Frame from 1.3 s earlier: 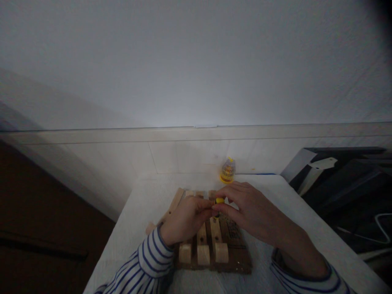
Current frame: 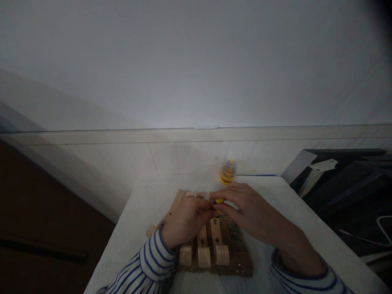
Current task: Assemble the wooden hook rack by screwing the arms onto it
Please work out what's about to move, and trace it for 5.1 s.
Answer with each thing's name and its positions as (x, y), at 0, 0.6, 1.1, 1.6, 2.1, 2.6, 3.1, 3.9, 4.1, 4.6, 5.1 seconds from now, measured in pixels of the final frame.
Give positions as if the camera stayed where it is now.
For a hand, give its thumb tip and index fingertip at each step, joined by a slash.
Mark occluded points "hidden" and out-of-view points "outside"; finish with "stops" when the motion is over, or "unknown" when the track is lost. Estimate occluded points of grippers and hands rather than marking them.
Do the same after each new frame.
left hand: (217, 212)/(218, 221) (217, 212)/(219, 222) (221, 212)/(216, 214) (218, 212)/(216, 217) (217, 215)/(219, 222) (219, 214)/(220, 222) (217, 211)/(215, 220) (218, 212)/(219, 221) (217, 211)/(217, 222) (219, 214)/(219, 217) (218, 213)/(209, 219)
right hand: (216, 206)/(209, 200) (215, 208)/(214, 200) (220, 211)/(210, 190) (219, 203)/(208, 197) (216, 208)/(212, 201) (214, 208)/(212, 202) (216, 208)/(208, 195) (214, 207)/(212, 201) (212, 208)/(213, 202) (212, 207)/(212, 202) (220, 207)/(205, 199)

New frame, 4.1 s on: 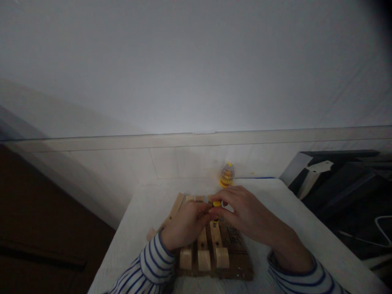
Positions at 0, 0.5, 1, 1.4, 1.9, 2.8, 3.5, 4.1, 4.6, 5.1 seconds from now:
left hand: (216, 214)/(216, 224) (217, 217)/(217, 220) (217, 216)/(208, 222) (214, 216)/(212, 222) stops
right hand: (211, 211)/(212, 205) (210, 209)/(210, 204) (217, 209)/(203, 202) (216, 208)/(207, 203) (214, 211)/(212, 206) (215, 208)/(203, 204) (210, 211)/(209, 206) (211, 211)/(212, 206) (215, 210)/(203, 205) (210, 211)/(209, 205)

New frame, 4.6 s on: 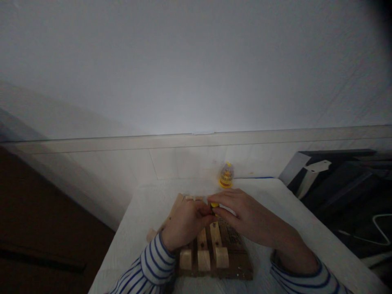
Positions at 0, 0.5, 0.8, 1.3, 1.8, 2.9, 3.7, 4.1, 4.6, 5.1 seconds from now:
left hand: (215, 218)/(212, 223) (214, 216)/(214, 221) (213, 216)/(211, 224) (218, 218)/(216, 217) (219, 218)/(215, 218) (215, 217)/(222, 222) (217, 217)/(213, 219) (217, 216)/(217, 219) (217, 217)/(219, 224) (216, 216)/(214, 220)
right hand: (215, 210)/(203, 205) (210, 210)/(209, 205) (208, 210)/(211, 206) (211, 208)/(213, 205) (220, 207)/(204, 205) (213, 209)/(211, 204) (215, 208)/(203, 207) (212, 208)/(204, 205) (210, 211)/(210, 207) (209, 210)/(210, 206)

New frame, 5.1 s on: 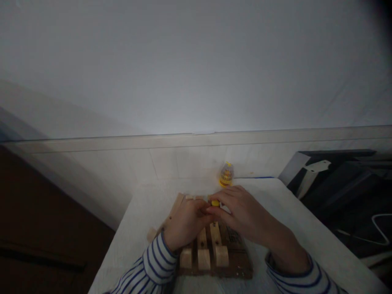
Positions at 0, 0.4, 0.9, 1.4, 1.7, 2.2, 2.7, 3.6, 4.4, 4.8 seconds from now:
left hand: (216, 215)/(214, 220) (216, 218)/(216, 218) (216, 215)/(216, 220) (220, 216)/(220, 224) (220, 217)/(220, 224) (217, 216)/(216, 217) (218, 217)/(211, 221) (218, 219)/(222, 224) (217, 217)/(216, 221) (217, 218)/(218, 220)

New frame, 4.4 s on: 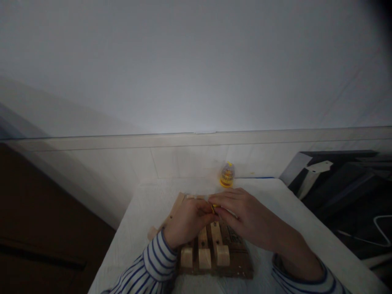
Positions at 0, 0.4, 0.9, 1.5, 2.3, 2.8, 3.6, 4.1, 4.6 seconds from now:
right hand: (218, 208)/(205, 206) (215, 206)/(208, 207) (213, 208)/(210, 206) (212, 209)/(210, 207) (217, 208)/(206, 203) (217, 209)/(213, 206) (214, 210)/(214, 208) (220, 210)/(209, 204) (217, 208)/(211, 208)

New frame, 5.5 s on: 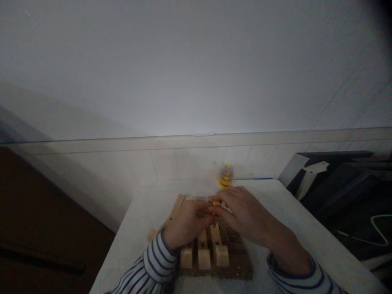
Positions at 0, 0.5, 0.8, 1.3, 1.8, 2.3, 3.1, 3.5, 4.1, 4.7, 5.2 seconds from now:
left hand: (219, 218)/(221, 221) (217, 216)/(213, 219) (217, 218)/(215, 220) (218, 218)/(220, 221) (218, 218)/(220, 223) (217, 217)/(215, 220) (219, 217)/(220, 220) (222, 219)/(221, 224) (219, 217)/(219, 219) (216, 216)/(214, 220) (219, 216)/(220, 220)
right hand: (211, 207)/(214, 207) (214, 207)/(206, 201) (215, 208)/(206, 205) (212, 210)/(211, 206) (211, 209)/(214, 208) (210, 210)/(209, 205) (213, 208)/(207, 208) (212, 211)/(211, 209) (212, 207)/(213, 207) (215, 208)/(204, 203) (213, 207)/(210, 207)

